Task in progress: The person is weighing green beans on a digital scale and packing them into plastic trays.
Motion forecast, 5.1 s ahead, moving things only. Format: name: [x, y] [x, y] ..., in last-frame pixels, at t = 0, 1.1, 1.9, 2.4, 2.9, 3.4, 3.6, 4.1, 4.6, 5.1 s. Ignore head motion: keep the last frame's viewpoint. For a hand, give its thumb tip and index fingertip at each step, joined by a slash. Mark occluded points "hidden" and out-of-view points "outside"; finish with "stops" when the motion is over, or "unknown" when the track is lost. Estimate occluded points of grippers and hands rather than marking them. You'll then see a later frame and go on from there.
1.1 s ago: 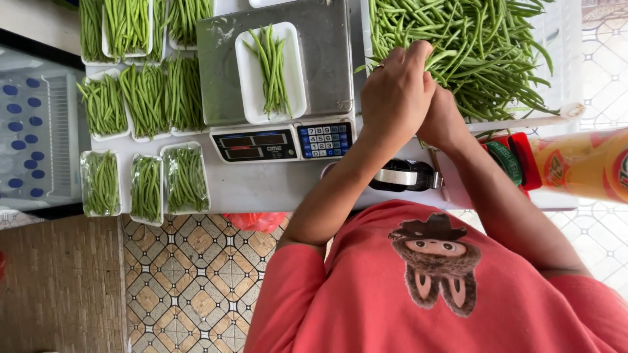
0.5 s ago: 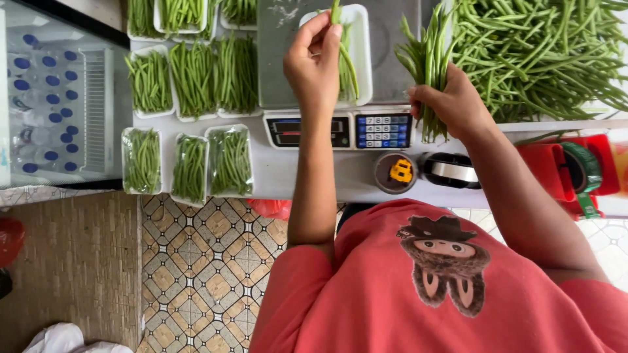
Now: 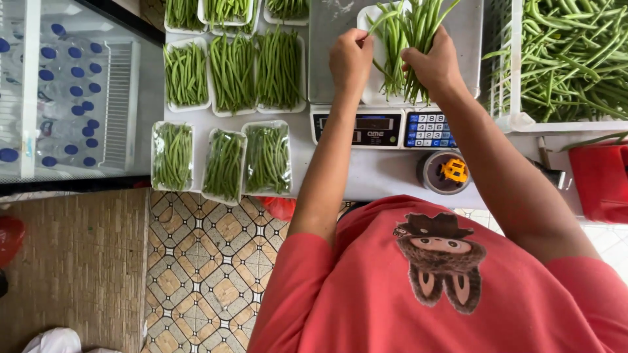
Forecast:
bunch of green beans: [421, 44] [388, 48] [389, 50] [392, 47] [392, 48] stops
left hand: [371, 37]/[371, 39] [367, 36]/[363, 33] [371, 44]/[367, 43] [377, 44]/[374, 41] [375, 58]/[372, 56] [384, 75]/[387, 48] [380, 71]/[388, 48] [386, 46]/[382, 41] [390, 61]/[371, 71] [392, 43]/[376, 55]
right hand: [404, 51]/[415, 36] [421, 43]/[414, 36] [412, 47]/[416, 55] [415, 56]/[416, 53] [404, 68]/[406, 63] [393, 65]/[411, 56] [392, 74]/[412, 56] [398, 72]/[412, 59] [417, 63]/[426, 57] [427, 62]/[423, 56]

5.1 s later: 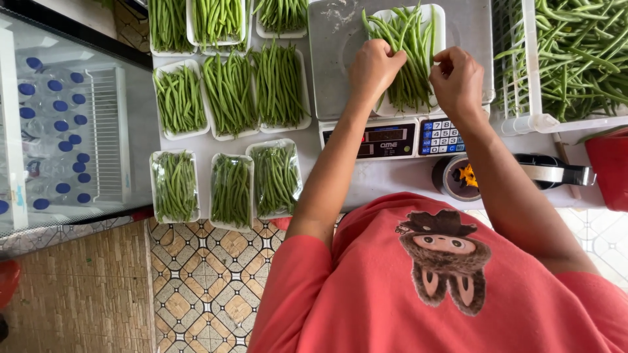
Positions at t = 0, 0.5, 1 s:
left hand: [402, 53]/[387, 68] [394, 57]/[383, 66] [399, 72]/[385, 64]
right hand: [440, 69]/[435, 63] [439, 66]/[434, 62] [422, 88]/[426, 95]

